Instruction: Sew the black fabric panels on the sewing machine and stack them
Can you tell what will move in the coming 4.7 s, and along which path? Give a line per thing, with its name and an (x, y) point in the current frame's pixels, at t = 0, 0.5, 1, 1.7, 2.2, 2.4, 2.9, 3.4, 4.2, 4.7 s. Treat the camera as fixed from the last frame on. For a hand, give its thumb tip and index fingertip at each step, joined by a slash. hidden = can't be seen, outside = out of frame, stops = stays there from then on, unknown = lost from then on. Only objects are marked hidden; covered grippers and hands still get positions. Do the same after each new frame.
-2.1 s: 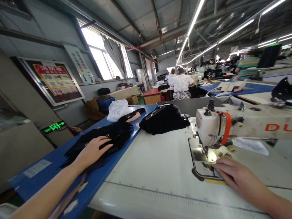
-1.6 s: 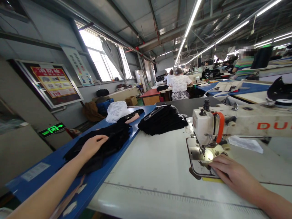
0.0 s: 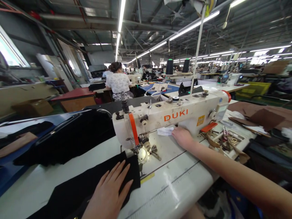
black fabric panel with gold rings: (89, 192) (85, 196) (85, 196) (85, 196) (85, 196) (85, 196) (72, 205) (77, 198) (78, 195) (84, 195)
small white label: hidden hidden hidden (163, 145) (127, 171) (133, 170) (129, 167) (134, 167) (133, 167) (138, 165)
left hand: (130, 182)/(131, 165) (129, 182)/(130, 165) (129, 182)/(129, 165) (132, 190)/(138, 170) (123, 175)/(130, 172) (128, 172)/(134, 170) (126, 171)/(132, 169) (129, 171)/(135, 170) (127, 175)/(135, 168) (134, 180)/(141, 165)
right hand: (174, 134)/(174, 137) (173, 135)/(175, 137) (176, 135)/(175, 137) (164, 154)/(166, 157) (140, 178)/(141, 178) (140, 191)/(138, 187) (137, 185)/(135, 184) (139, 185)/(136, 185) (138, 173)/(138, 172) (141, 167)/(143, 169)

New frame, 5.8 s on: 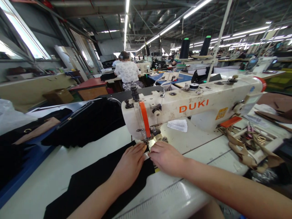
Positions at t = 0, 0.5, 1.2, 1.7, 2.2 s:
black fabric panel with gold rings: (98, 186) (100, 179) (103, 171) (103, 170) (85, 194)
small white label: (146, 156) (145, 150) (148, 148) (142, 152) (137, 157)
left hand: (143, 155)/(148, 148) (143, 150)/(146, 144) (145, 158)/(150, 149) (143, 155)/(148, 146) (134, 170)/(140, 155)
right hand: (151, 159)/(152, 160) (151, 154)/(152, 154) (150, 152)/(152, 153) (152, 153)/(153, 155) (154, 156)/(154, 158)

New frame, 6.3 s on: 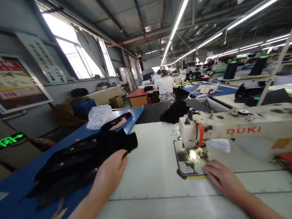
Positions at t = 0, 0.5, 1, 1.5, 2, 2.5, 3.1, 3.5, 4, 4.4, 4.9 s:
black fabric panel with gold rings: (94, 158) (153, 162) (160, 160) (160, 160) (160, 160) (160, 160) (158, 164) (159, 163) (159, 163) (158, 163) (161, 160)
small white label: hidden hidden hidden hidden (224, 140) (203, 175) (180, 154) (182, 154) (182, 154) (182, 155) (183, 151)
left hand: (125, 158)/(126, 152) (169, 164)/(171, 157) (184, 177)/(181, 163) (182, 178)/(179, 162) (181, 180)/(182, 163) (199, 184)/(200, 175) (185, 158)/(187, 161) (185, 159)/(190, 162) (185, 160)/(189, 162) (187, 168)/(189, 159) (189, 163)/(191, 155)
right hand: (207, 172)/(202, 171) (206, 168)/(203, 171) (227, 147)/(225, 150) (227, 147)/(226, 149) (234, 144)/(232, 146) (202, 187)/(201, 188) (192, 181)/(186, 172) (192, 182)/(186, 171) (193, 176)/(188, 172) (191, 162)/(191, 163) (193, 157)/(193, 159)

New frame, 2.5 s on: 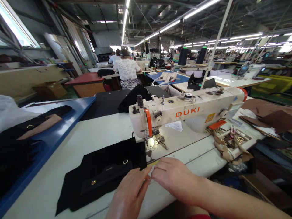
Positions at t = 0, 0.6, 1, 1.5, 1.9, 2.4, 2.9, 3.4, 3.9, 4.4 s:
black fabric panel with gold rings: (104, 172) (104, 173) (105, 172) (105, 172) (104, 173) (109, 167) (110, 167) (110, 163) (93, 180) (100, 139)
small white label: (151, 173) (133, 151) (135, 152) (135, 152) (135, 154) (137, 148) (137, 148) (137, 145) (133, 156) (122, 130)
left hand: (149, 182)/(152, 170) (140, 153)/(143, 155) (141, 154)/(146, 155) (142, 154)/(146, 154) (144, 163)/(146, 152) (146, 156)/(149, 147) (147, 156)/(149, 147) (146, 151)/(147, 143) (129, 170)/(132, 152) (102, 155)/(102, 147)
right hand: (154, 181)/(153, 182) (147, 176)/(142, 167) (147, 176)/(142, 166) (148, 170)/(144, 166) (148, 155)/(148, 155) (150, 148)/(151, 150) (151, 150)/(150, 150) (151, 149)/(152, 150) (151, 151)/(149, 154) (151, 163)/(147, 163)

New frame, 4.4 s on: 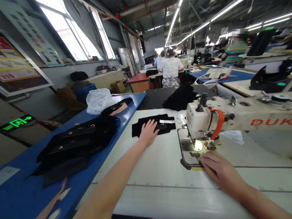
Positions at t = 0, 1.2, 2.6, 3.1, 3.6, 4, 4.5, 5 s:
black fabric panel with gold rings: (153, 125) (151, 115) stops
black fabric panel with gold rings: (75, 141) (46, 164) (36, 167) (38, 173) (134, 168) (140, 167) (160, 154) (161, 152)
small white label: (167, 122) (163, 111) stops
left hand: (155, 138)/(155, 131) (67, 162)/(63, 150) (64, 165)/(66, 164) (105, 152)/(108, 148) (157, 174)/(159, 166) (162, 172)/(164, 164) (183, 173)/(185, 166) (185, 175)/(188, 164)
right hand: (204, 163)/(197, 161) (202, 168)/(198, 163) (203, 169)/(199, 163) (203, 166)/(197, 164) (187, 169)/(178, 155) (188, 155)/(187, 162) (233, 152)/(229, 154) (238, 134)/(237, 129)

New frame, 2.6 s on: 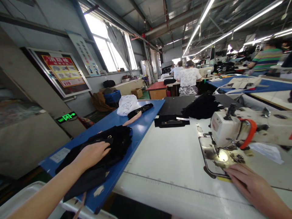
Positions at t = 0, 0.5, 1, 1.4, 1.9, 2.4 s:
black fabric panel with gold rings: (94, 147) (104, 149) (162, 162) (167, 162) (185, 155) (185, 153)
left hand: (110, 149)/(110, 150) (143, 143)/(142, 141) (183, 172)/(183, 165) (187, 170)/(188, 165) (208, 176)/(210, 171) (210, 179)/(213, 169)
right hand: (230, 177)/(224, 171) (230, 173)/(223, 171) (213, 173)/(203, 158) (213, 159)/(213, 165) (267, 165)/(262, 167) (273, 148)/(271, 142)

